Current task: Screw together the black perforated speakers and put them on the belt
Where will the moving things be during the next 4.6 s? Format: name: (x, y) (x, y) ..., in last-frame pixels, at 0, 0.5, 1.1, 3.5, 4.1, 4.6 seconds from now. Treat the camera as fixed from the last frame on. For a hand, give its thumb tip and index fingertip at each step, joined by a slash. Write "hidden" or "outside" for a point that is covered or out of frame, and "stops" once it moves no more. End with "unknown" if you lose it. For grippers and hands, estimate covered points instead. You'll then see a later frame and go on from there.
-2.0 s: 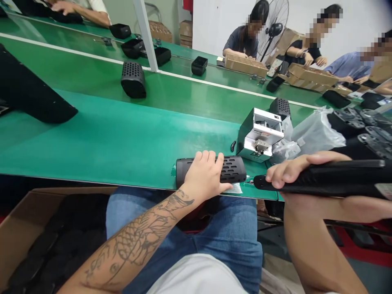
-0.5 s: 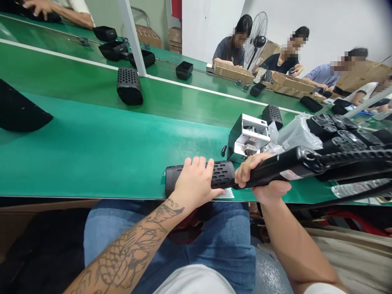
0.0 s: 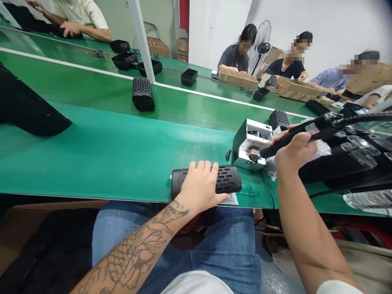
black electric screwdriver: (300, 136) (299, 137) (301, 168) (276, 184) (208, 177) (197, 182)
black perforated speaker: (207, 180) (209, 182) (206, 184) (203, 190) (192, 191) (192, 191)
left hand: (229, 196)/(216, 165) (206, 199)/(209, 163) (206, 200)/(207, 165) (197, 206)/(188, 166) stops
right hand: (312, 132)/(289, 131) (303, 136)/(285, 135) (384, 173)/(283, 147) (364, 193)/(262, 159) (208, 207)/(188, 172) (194, 217)/(177, 183)

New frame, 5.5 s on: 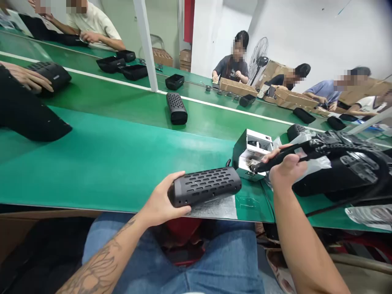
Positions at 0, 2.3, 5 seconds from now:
black electric screwdriver: (291, 155) (331, 224) hidden
black perforated speaker: (205, 186) (216, 137) (216, 137)
black perforated speaker: (176, 108) (209, 198) (209, 199)
left hand: (187, 204)/(184, 172) (186, 220)/(190, 181) (191, 220)/(188, 182)
right hand: (296, 152)/(280, 148) outside/(341, 201) unknown

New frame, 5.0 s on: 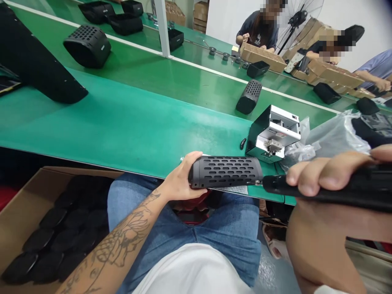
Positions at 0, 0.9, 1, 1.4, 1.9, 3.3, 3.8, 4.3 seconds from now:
black electric screwdriver: hidden (306, 179) (303, 177) (278, 172) (266, 177) hidden (262, 181) (243, 171)
black perforated speaker: (225, 171) (224, 172) (224, 171) (220, 172) (220, 172) (225, 172) (220, 172) (215, 173)

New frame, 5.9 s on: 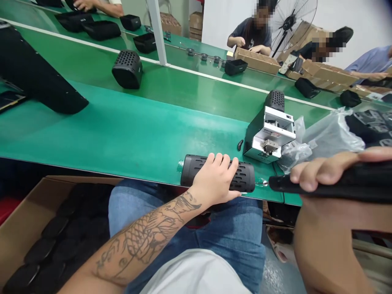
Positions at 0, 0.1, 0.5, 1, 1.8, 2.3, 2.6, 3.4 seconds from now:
black electric screwdriver: hidden hidden (331, 188) (325, 183) (323, 181) (324, 132) (318, 137) (276, 177)
left hand: (240, 194)/(236, 159) (240, 194)/(236, 159) (241, 192)/(236, 159) (241, 192)/(235, 159) (241, 191)/(234, 157) (231, 193)/(233, 155) (222, 191)/(224, 154) (224, 191)/(224, 156)

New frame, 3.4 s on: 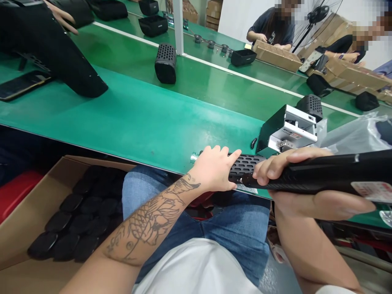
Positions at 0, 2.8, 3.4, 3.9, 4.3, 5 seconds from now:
black electric screwdriver: (328, 175) (283, 154) (268, 152) (337, 130) (362, 122) (338, 128)
black perforated speaker: (233, 168) (220, 173) (218, 171) (223, 170) (244, 164) (244, 80)
left hand: (237, 187)/(239, 152) (233, 147)/(227, 145) (233, 148)/(229, 143) (230, 144)/(226, 140) (210, 189)/(216, 152) (229, 108)/(216, 87)

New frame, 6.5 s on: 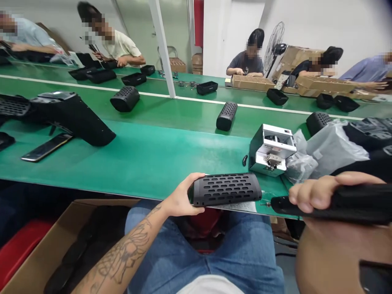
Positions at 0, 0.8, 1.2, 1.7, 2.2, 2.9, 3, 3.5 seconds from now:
black electric screwdriver: hidden (314, 187) (308, 185) (327, 144) (311, 155) (276, 178) (270, 178) (260, 177)

